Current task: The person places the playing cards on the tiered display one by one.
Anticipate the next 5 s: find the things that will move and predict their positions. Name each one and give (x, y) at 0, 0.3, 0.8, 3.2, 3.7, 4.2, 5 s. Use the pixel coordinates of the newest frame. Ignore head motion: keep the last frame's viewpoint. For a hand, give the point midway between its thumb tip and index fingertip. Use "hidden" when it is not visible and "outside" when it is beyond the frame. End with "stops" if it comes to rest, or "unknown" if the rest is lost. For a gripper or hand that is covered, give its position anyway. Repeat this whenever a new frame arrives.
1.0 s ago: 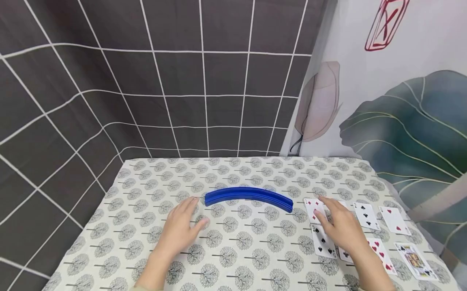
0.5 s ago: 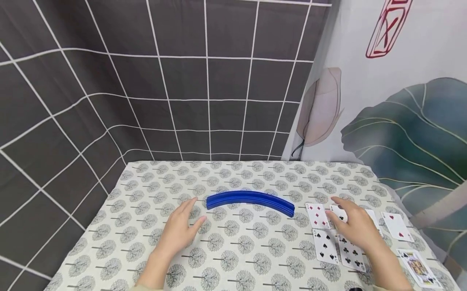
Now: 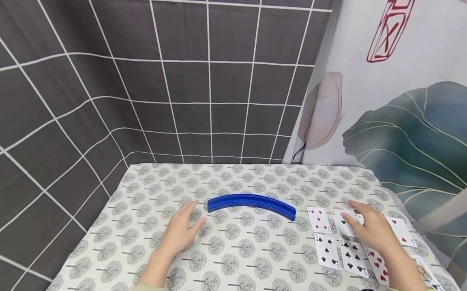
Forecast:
two of hearts playing card: (401, 231) (401, 231) hidden hidden hidden (398, 226) (372, 207)
left hand: (203, 210) (204, 210) (205, 209) (212, 207) (214, 206) stops
right hand: (350, 209) (360, 209) (373, 209) unknown

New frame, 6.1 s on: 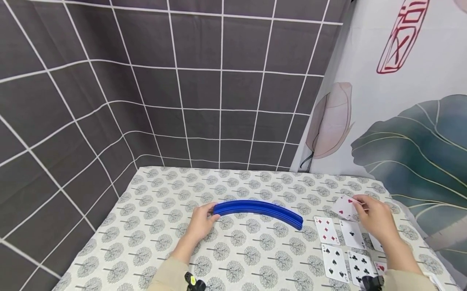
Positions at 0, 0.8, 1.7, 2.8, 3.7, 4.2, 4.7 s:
two of hearts playing card: (346, 208) (325, 201) (309, 197) (294, 195) (281, 193) (274, 195) (265, 194)
right hand: (360, 203) (338, 195) (320, 191) (304, 188) (290, 186) (283, 187) (273, 188)

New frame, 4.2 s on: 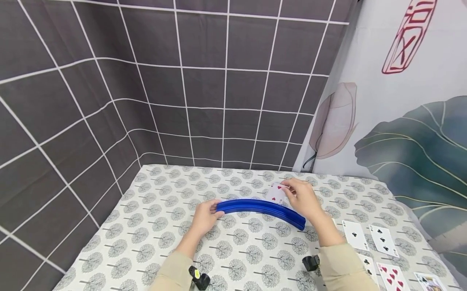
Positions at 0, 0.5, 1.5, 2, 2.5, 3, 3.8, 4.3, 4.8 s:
two of hearts playing card: (277, 194) (267, 194) (252, 195) (244, 195) (237, 196) (232, 196) stops
right hand: (286, 187) (276, 188) (259, 188) (251, 189) (244, 191) (238, 192) (238, 190) (246, 192) (252, 194)

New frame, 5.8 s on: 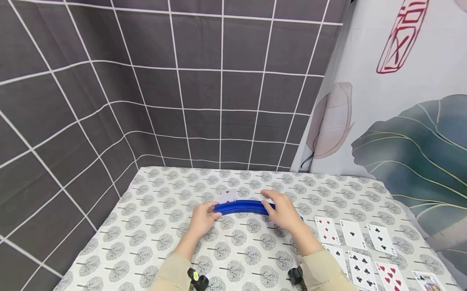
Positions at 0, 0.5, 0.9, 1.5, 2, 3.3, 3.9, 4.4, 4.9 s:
right hand: (265, 197) (274, 199) (282, 201) (290, 202) (300, 202) (326, 210) (339, 214) (350, 217) (362, 222)

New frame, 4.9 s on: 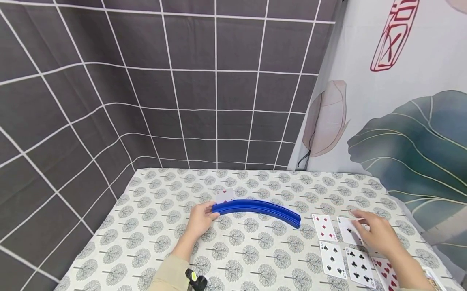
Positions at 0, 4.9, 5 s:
black king playing card: (433, 278) (406, 242) (404, 239)
right hand: (358, 219) (422, 232) (419, 229)

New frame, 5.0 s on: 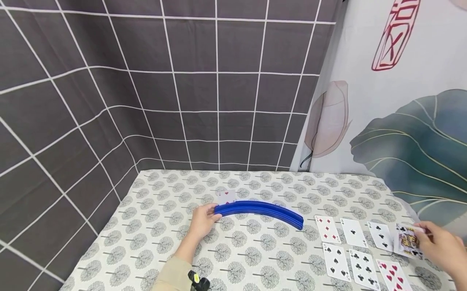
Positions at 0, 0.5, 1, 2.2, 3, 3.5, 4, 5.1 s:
black king playing card: (409, 241) (388, 231) (366, 224) (337, 217) (324, 211) (316, 209) (308, 208) (286, 206)
right hand: (425, 231) (403, 222) (382, 217) (349, 210) (335, 206) (328, 204) (319, 202) (296, 201)

